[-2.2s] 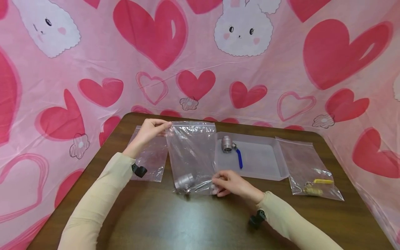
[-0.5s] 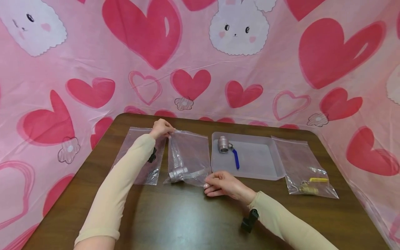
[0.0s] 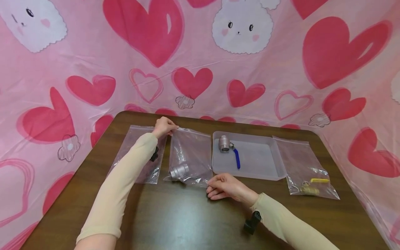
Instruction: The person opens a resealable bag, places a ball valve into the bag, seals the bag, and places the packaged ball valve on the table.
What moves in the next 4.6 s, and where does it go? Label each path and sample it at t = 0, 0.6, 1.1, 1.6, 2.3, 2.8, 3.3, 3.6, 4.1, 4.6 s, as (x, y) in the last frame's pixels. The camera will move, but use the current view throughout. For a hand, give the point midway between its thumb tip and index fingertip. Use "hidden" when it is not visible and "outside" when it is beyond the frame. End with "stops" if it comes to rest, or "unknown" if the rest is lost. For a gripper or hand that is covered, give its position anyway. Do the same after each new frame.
clear resealable bag: (149, 160) (149, 160) (149, 160) (149, 160) (149, 160) (140, 153) (135, 152) (134, 149) (129, 149) (140, 147)
left hand: (176, 128) (176, 127) (163, 122) (140, 126) (130, 131) (128, 131) (127, 127) (124, 125) (125, 124) (131, 117)
right hand: (208, 188) (210, 196) (187, 194) (155, 185) (149, 182) (149, 181) (148, 180) (148, 177) (146, 176) (154, 179)

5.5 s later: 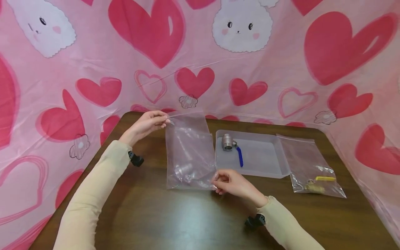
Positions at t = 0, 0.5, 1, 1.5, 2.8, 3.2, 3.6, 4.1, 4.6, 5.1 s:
clear resealable bag: (190, 152) (209, 159) (218, 168) (224, 172) (221, 182) (219, 184) (220, 185) (218, 187) (218, 191) (216, 195)
left hand: (166, 117) (186, 125) (196, 132) (200, 143) (209, 159) (211, 161) (212, 163) (213, 166) (215, 166) (222, 171)
right hand: (213, 187) (235, 195) (242, 197) (250, 170) (244, 164) (237, 167) (236, 170) (236, 170) (238, 169) (232, 169)

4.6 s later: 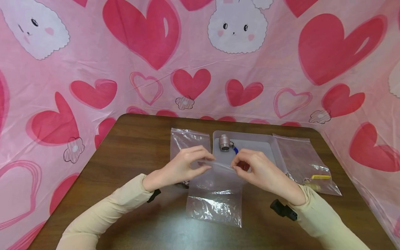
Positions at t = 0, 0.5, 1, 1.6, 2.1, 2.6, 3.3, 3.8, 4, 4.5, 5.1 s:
clear resealable bag: (216, 192) (214, 196) (213, 198) (212, 198) (212, 199) (212, 199) (212, 198) (212, 200) (212, 199) (210, 203) (209, 203)
left hand: (213, 167) (220, 172) (218, 171) (218, 175) (219, 177) (219, 177) (218, 174) (219, 177) (216, 172) stops
right hand: (235, 169) (230, 170) (228, 171) (223, 174) (223, 175) (223, 175) (225, 172) (227, 169) (227, 169) (226, 174) (225, 177)

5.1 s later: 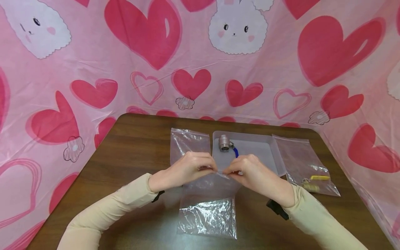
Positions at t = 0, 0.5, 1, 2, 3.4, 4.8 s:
clear resealable bag: (209, 203) (209, 201) (212, 198) (214, 198) (217, 196) (218, 195)
right hand: (225, 177) (228, 178) (231, 180) (236, 177) (238, 173) (242, 171)

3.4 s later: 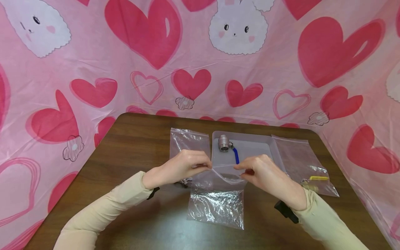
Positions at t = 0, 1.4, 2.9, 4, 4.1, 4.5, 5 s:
right hand: (238, 173) (242, 171) (241, 173) (239, 176) (239, 176) (237, 176) (243, 162)

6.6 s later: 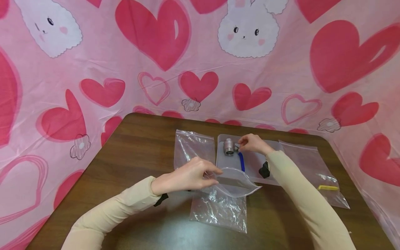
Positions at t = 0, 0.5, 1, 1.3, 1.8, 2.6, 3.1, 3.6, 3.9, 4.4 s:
steel ball valve with blue handle: (232, 149) (232, 148) (232, 148) (231, 148) (231, 148) (239, 141) (245, 131) (239, 148) (234, 158) (231, 172)
right hand: (239, 148) (238, 151) (238, 151) (237, 151) (238, 151) (246, 143) (252, 134) (247, 150) (243, 162) (242, 174)

